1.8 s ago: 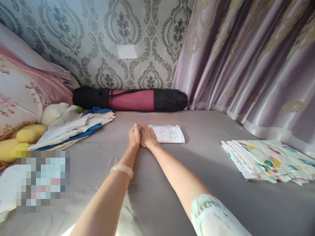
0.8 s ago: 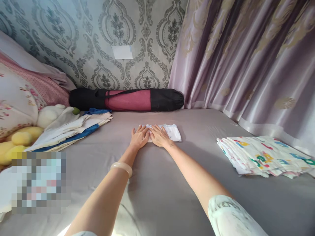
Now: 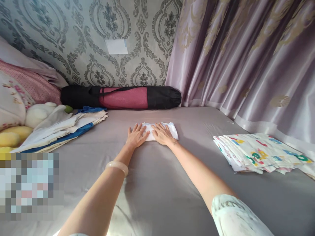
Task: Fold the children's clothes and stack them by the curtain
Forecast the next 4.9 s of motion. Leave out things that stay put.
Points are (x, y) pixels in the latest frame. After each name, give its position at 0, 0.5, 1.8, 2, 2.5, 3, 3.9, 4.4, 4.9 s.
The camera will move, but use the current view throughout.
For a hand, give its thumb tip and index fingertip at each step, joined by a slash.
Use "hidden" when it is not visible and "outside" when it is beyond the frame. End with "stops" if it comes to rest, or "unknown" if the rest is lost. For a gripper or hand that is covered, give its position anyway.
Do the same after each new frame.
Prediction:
white child's garment with faint print: (157, 132) (157, 132) (154, 133) (154, 133) (154, 132) (157, 128) (157, 152) (157, 150) (157, 150)
right hand: (153, 131)/(151, 126) (161, 129)/(163, 123) (167, 127)/(163, 124) (167, 127)/(166, 124) (168, 126)/(167, 124) (175, 123)/(173, 119) (185, 157)/(174, 156) (157, 149)/(155, 140) (157, 150)/(155, 141)

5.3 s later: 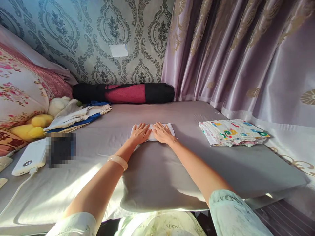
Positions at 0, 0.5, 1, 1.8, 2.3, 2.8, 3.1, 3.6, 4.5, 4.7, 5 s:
left hand: (150, 130)/(150, 125) (141, 131)/(139, 125) (77, 148)/(74, 140) (60, 153)/(64, 145) (119, 136)/(125, 129) (149, 130)/(151, 126) (150, 130)/(151, 126) (150, 129)/(150, 125) (130, 126)/(131, 126) (131, 128)/(132, 128) (133, 128)/(135, 125)
right hand: (153, 130)/(152, 125) (156, 130)/(155, 125) (164, 131)/(163, 125) (164, 132)/(163, 124) (164, 131)/(162, 125) (153, 131)/(152, 126) (153, 131)/(151, 125) (154, 130)/(154, 125) (164, 129)/(166, 125) (163, 128)/(165, 124) (160, 128)/(161, 124)

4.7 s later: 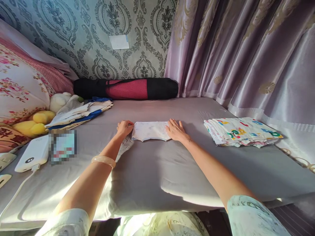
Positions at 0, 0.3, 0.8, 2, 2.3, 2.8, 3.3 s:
left hand: (133, 126)/(134, 125) (134, 125)/(136, 122) (135, 123)/(137, 123) (154, 128)/(155, 124) (151, 127)/(149, 122) (153, 131)/(152, 124) (155, 133)/(154, 124)
right hand: (165, 126)/(167, 121) (162, 126)/(163, 121) (154, 127)/(154, 122) (157, 129)/(156, 123) (162, 127)/(163, 121) (160, 131)/(159, 123) (159, 130)/(157, 124)

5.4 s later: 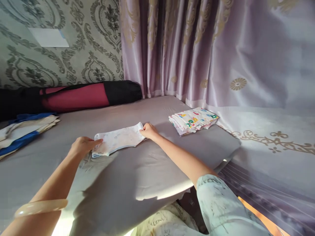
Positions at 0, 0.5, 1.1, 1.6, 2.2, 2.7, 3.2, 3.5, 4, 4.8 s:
white child's garment with faint print: (119, 139) (123, 134) (169, 118) (188, 114) (193, 115) (192, 117) stops
right hand: (141, 131)/(143, 132) (147, 129)/(148, 131) (191, 113)/(192, 114) (211, 110)/(210, 109) (215, 105)/(214, 103) (212, 109)/(212, 107) (207, 105)/(205, 107) (200, 107)/(199, 109) (199, 107)/(198, 107) (190, 108)/(188, 105)

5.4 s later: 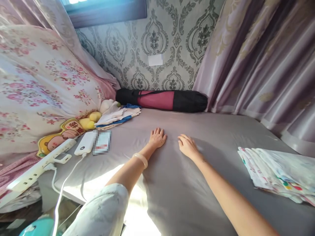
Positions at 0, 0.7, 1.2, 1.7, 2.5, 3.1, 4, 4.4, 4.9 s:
pale pink long-sleeved child's shirt: (114, 116) (114, 116) (114, 116) (117, 115) (122, 112) (138, 114) (163, 124) (167, 126) (172, 129)
left hand: (166, 135)/(163, 130) (162, 132)/(162, 131) (134, 121)/(136, 121) (120, 117)/(120, 117) (117, 108)/(119, 105) (140, 104)/(140, 100) (176, 119)/(176, 119) (165, 135)/(164, 128) (162, 129)/(162, 128)
right hand: (181, 141)/(178, 138) (171, 142)/(169, 139) (171, 142)/(169, 139) (171, 142)/(170, 139) (171, 142)/(170, 139) (171, 142)/(169, 138) (181, 130)/(177, 126) (190, 128)/(187, 124) (194, 125)/(194, 123)

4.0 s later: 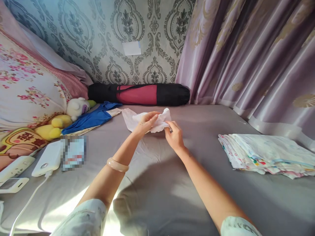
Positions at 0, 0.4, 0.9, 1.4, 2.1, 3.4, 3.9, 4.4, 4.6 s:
pale pink long-sleeved child's shirt: (148, 121) (154, 123) (159, 125) (165, 125) (159, 116) (159, 114) (155, 134) (161, 157) (161, 159)
left hand: (160, 115)/(161, 115) (151, 133)/(149, 125) (147, 127)/(147, 125) (139, 110)/(139, 109) (120, 79)/(124, 81) (130, 85)/(133, 85) (93, 66)/(97, 69) (143, 120)/(143, 122) (144, 122)/(145, 123)
right hand: (167, 127)/(162, 122) (175, 123)/(172, 119) (179, 120)/(179, 118) (189, 116)/(189, 114) (204, 86)/(201, 90) (203, 85)/(198, 89) (220, 76)/(215, 90) (183, 122)/(183, 126) (181, 125)/(180, 126)

